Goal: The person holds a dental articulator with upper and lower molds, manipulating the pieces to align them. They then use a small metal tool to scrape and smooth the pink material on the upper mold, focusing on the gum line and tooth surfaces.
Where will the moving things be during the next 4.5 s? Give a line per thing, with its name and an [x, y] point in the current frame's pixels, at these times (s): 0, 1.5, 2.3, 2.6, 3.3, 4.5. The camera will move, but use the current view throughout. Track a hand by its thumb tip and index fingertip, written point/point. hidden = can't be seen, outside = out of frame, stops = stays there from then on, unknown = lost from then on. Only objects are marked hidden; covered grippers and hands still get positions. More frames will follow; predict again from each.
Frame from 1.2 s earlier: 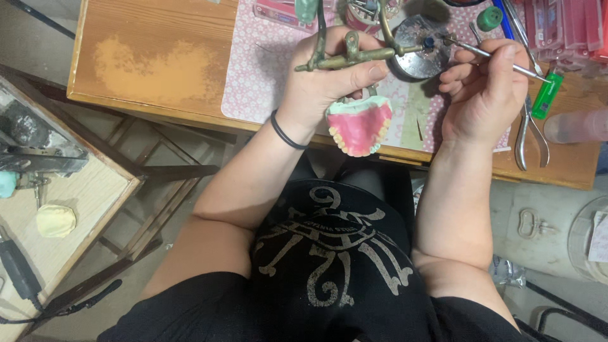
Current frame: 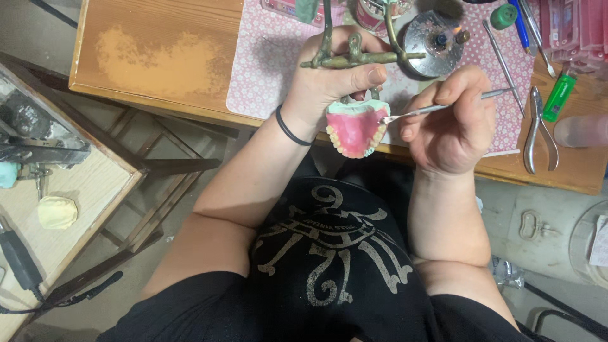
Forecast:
brass dental articulator with pink denture mold: [357, 93] [356, 92] [359, 91] [361, 88] [362, 82] [369, 66]
metal wax carving tool: [447, 105] [446, 104] [457, 106] [471, 123] [556, 42] [470, 79]
left hand: [388, 72]/[378, 60] [386, 68]/[378, 56] [389, 67]/[382, 54] [391, 64]/[383, 52] [384, 56]/[375, 40] [376, 45]/[361, 13]
right hand: [466, 92]/[446, 100] [467, 94]/[447, 98] [474, 101]/[450, 99] [475, 122]/[455, 114] [561, 31]/[549, 29] [479, 92]/[479, 89]

